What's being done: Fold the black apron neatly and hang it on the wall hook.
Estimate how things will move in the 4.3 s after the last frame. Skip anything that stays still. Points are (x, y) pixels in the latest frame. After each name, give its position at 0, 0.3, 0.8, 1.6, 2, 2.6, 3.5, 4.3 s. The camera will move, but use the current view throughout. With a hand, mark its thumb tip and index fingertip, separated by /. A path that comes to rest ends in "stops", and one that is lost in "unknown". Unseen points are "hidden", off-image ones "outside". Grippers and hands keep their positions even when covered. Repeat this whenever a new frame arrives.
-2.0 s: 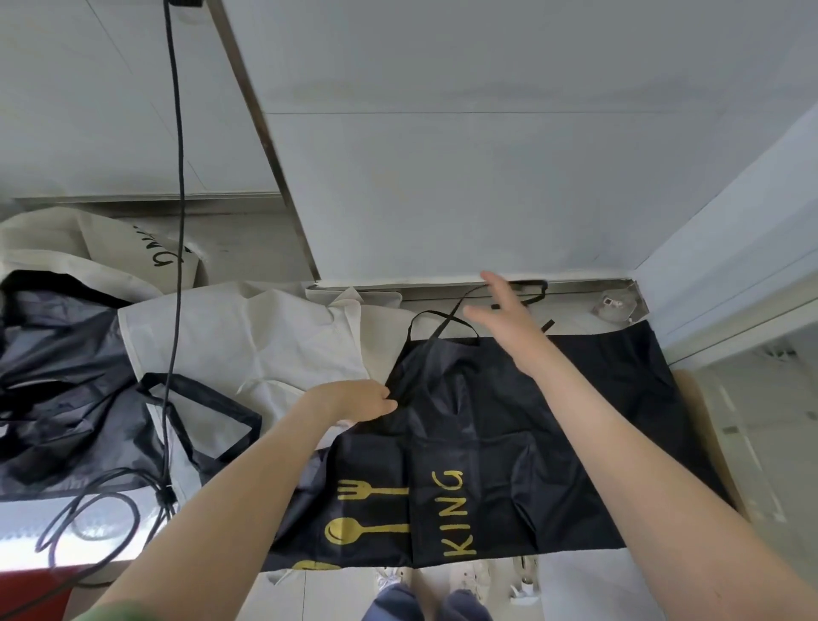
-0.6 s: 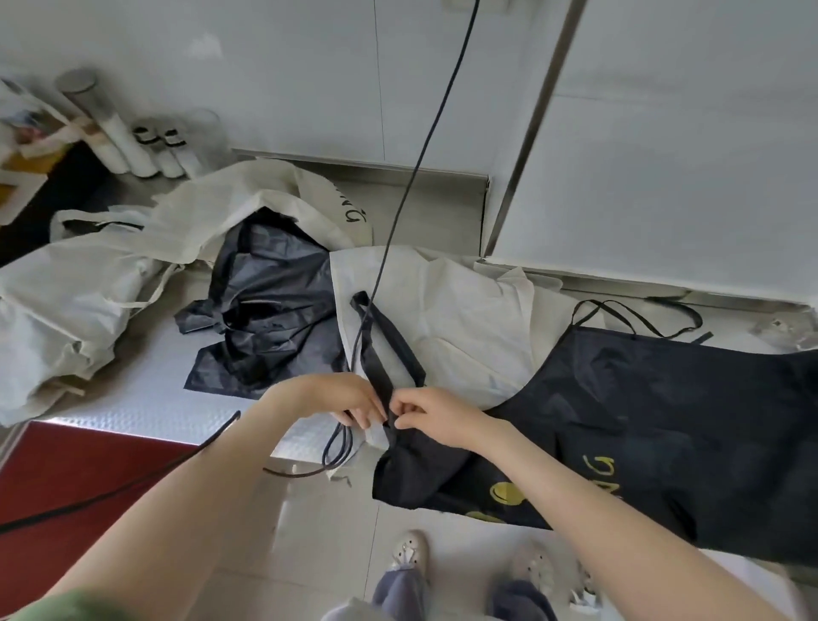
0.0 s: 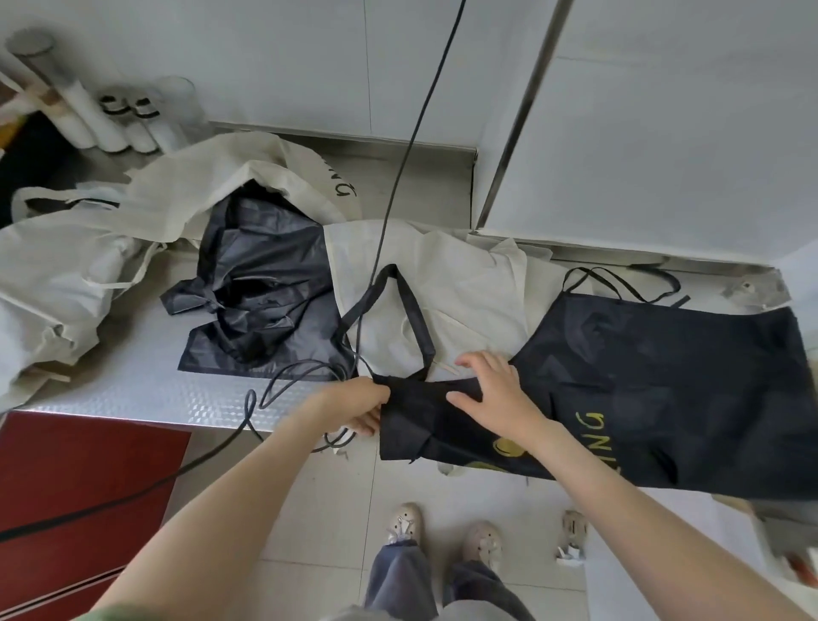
black apron with gold utensil print: (613, 391) (619, 399) (623, 400) (623, 401) (616, 403) (632, 396) (615, 393) (613, 390)
left hand: (382, 400)/(389, 413) (403, 397)/(409, 405) (410, 407)/(416, 407) (399, 365)/(391, 377) (394, 358)/(388, 355) (385, 389)/(388, 381) (399, 400)/(399, 386) (388, 375)/(405, 377)
right hand: (447, 389)/(453, 362) (456, 470)/(438, 409) (481, 445)/(462, 398) (494, 386)/(489, 383) (428, 355)/(435, 353) (497, 278)/(494, 260) (474, 367)/(466, 358) (477, 294)/(462, 290)

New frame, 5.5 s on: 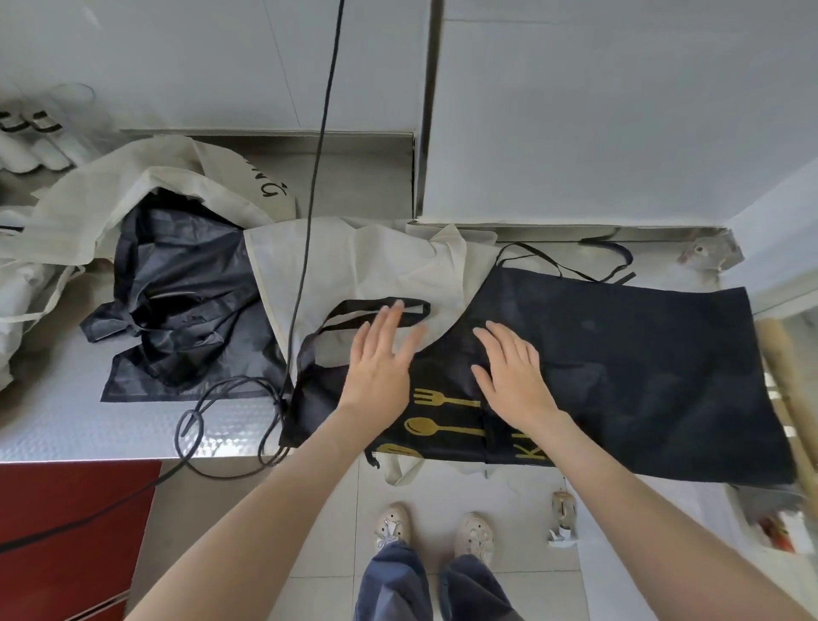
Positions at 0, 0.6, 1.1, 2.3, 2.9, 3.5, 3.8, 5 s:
black apron with gold utensil print: (569, 378) (551, 377) (546, 364) (576, 351) (561, 379) (543, 363) (540, 359) (652, 338)
left hand: (392, 370)/(415, 321) (479, 355)/(459, 335) (613, 411)/(598, 363) (563, 403)/(551, 402) (574, 364)/(550, 349) (555, 321)/(558, 307) (548, 314)/(558, 304) (776, 289)/(763, 292)
right hand: (476, 365)/(478, 331) (660, 393)/(680, 367) (760, 451)/(729, 467) (688, 419)/(738, 391) (709, 374)/(688, 365) (681, 349)/(678, 339) (682, 338)/(680, 333) (794, 252)/outside

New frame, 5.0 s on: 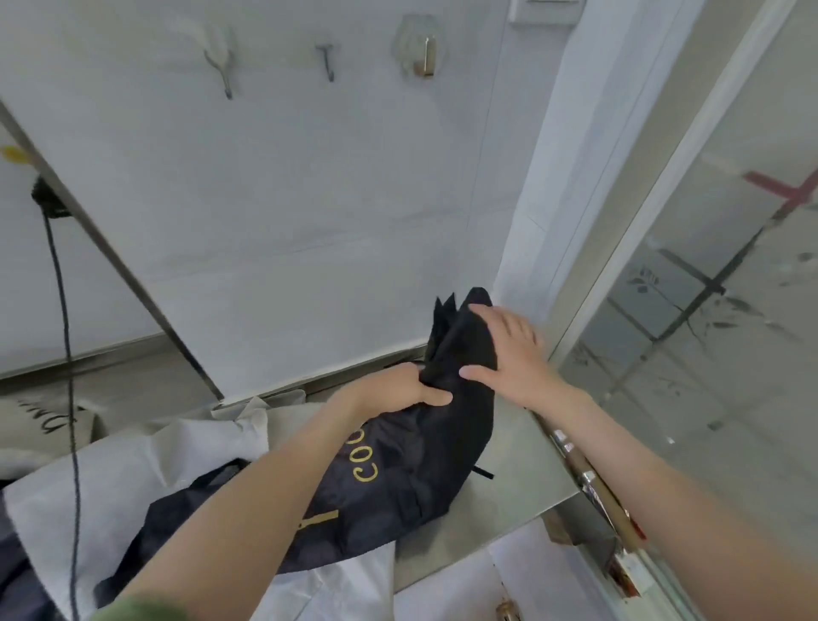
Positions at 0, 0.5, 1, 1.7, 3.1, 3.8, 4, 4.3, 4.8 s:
black apron with gold utensil print: (390, 467) (389, 399) (388, 351) (419, 331) (405, 349) (396, 382) (402, 403) (378, 403) (340, 395)
left hand: (453, 398)/(455, 399) (387, 237)/(395, 254) (369, 212)/(378, 218) (371, 210)/(377, 221) (368, 234)/(313, 197) (332, 261)/(360, 274) (364, 311)/(377, 312) (332, 316)/(354, 323) (287, 358)/(302, 346)
right hand: (459, 365)/(470, 307) (447, 307)/(425, 302) (452, 209)/(424, 212) (475, 191)/(472, 186) (424, 242)/(423, 240) (443, 290)/(422, 304) (409, 349)/(400, 328) (395, 360)/(381, 344) (392, 420)/(375, 409)

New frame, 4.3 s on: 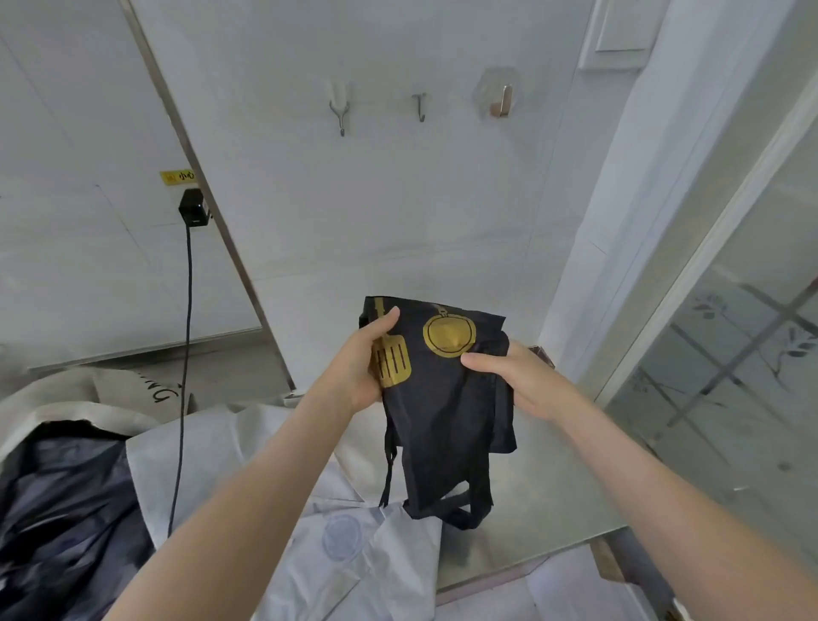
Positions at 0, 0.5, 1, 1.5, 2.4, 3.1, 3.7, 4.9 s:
black apron with gold utensil print: (441, 397) (406, 388) (413, 391) (450, 419) (423, 427) (419, 437) (398, 470) (402, 496)
left hand: (407, 317)/(424, 325) (364, 351)/(377, 343) (337, 359)/(369, 355) (341, 375)/(337, 406) (400, 418)/(382, 422) (351, 466)/(352, 421) (377, 514)/(364, 484) (350, 435)/(346, 464)
right hand: (458, 360)/(447, 345) (452, 414)/(436, 405) (447, 403)/(435, 390) (455, 388)/(447, 390) (491, 375)/(455, 392) (507, 463)/(458, 436) (501, 479)/(464, 437) (414, 461)/(410, 459)

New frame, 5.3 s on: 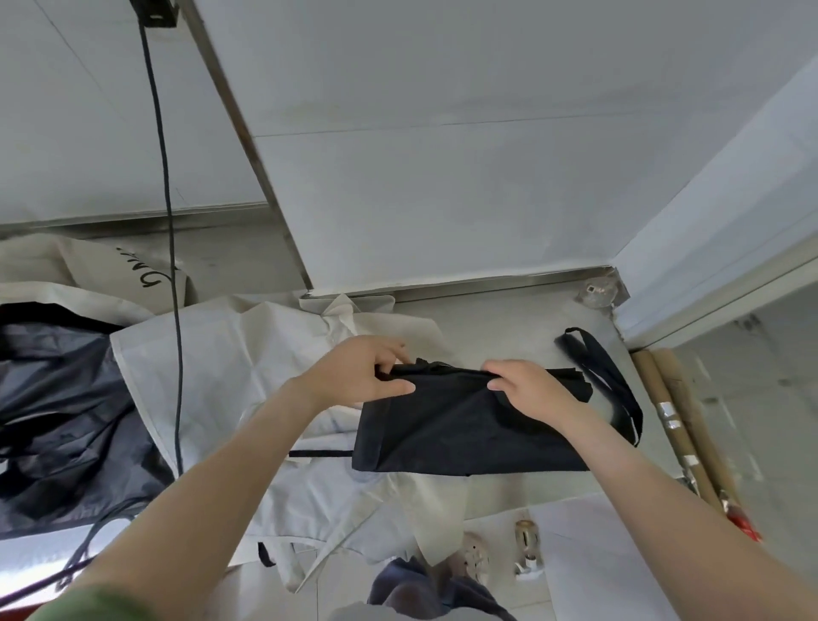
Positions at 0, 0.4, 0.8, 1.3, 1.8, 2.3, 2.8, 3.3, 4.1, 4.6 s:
black apron with gold utensil print: (460, 423) (470, 420) (394, 408) (394, 411) (400, 416) (412, 407) (408, 410) (409, 413) (400, 414) (425, 410)
left hand: (407, 387)/(371, 377) (408, 376)/(381, 375) (308, 365)/(293, 349) (451, 422)/(454, 369) (459, 368)/(451, 363) (455, 349)/(451, 344) (474, 365)/(469, 404) (425, 387)/(434, 365) (465, 423)/(477, 388) (434, 427)/(472, 389)
right hand: (491, 380)/(487, 385) (511, 372)/(503, 380) (468, 412)/(454, 377) (522, 419)/(522, 391) (581, 423)/(583, 418) (608, 399)/(610, 402) (457, 414)/(459, 368) (499, 396)/(539, 377) (487, 417)/(503, 419) (502, 400)/(506, 378)

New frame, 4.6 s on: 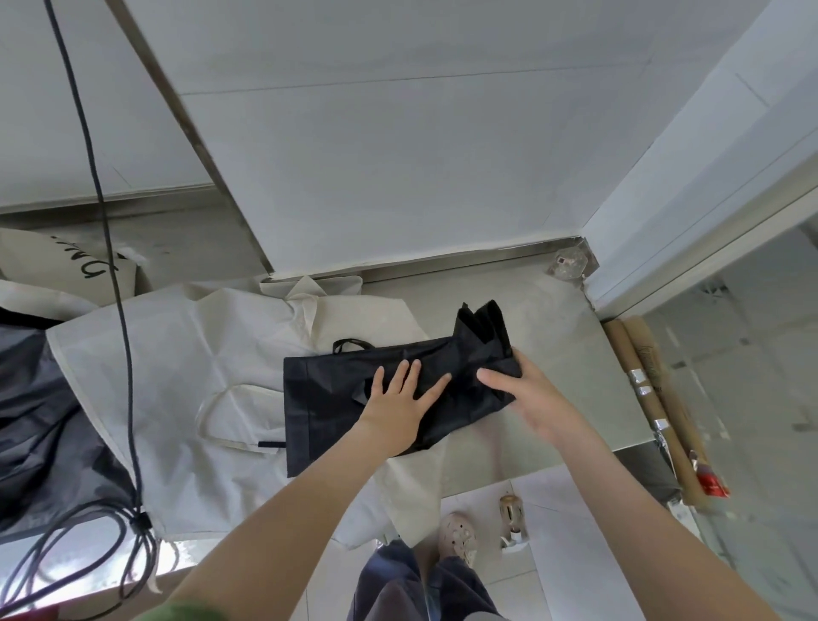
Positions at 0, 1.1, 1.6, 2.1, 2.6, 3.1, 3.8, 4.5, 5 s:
black apron with gold utensil print: (396, 391) (374, 400) (370, 401) (374, 400) (373, 402) (374, 404) (378, 408) (375, 407) (386, 407)
left hand: (407, 408)/(443, 367) (426, 409)/(436, 391) (430, 370)/(424, 366) (409, 394)/(393, 351) (404, 391)/(391, 347) (390, 386)/(358, 342) (383, 379)/(342, 348) (412, 429)/(401, 374) (432, 365)/(439, 392)
right hand: (473, 375)/(478, 353) (456, 416)/(438, 359) (414, 418)/(417, 372) (431, 383)/(441, 348) (430, 364)/(441, 325) (430, 344)/(420, 339) (410, 361)/(411, 348) (434, 385)/(457, 373) (421, 361)/(428, 373)

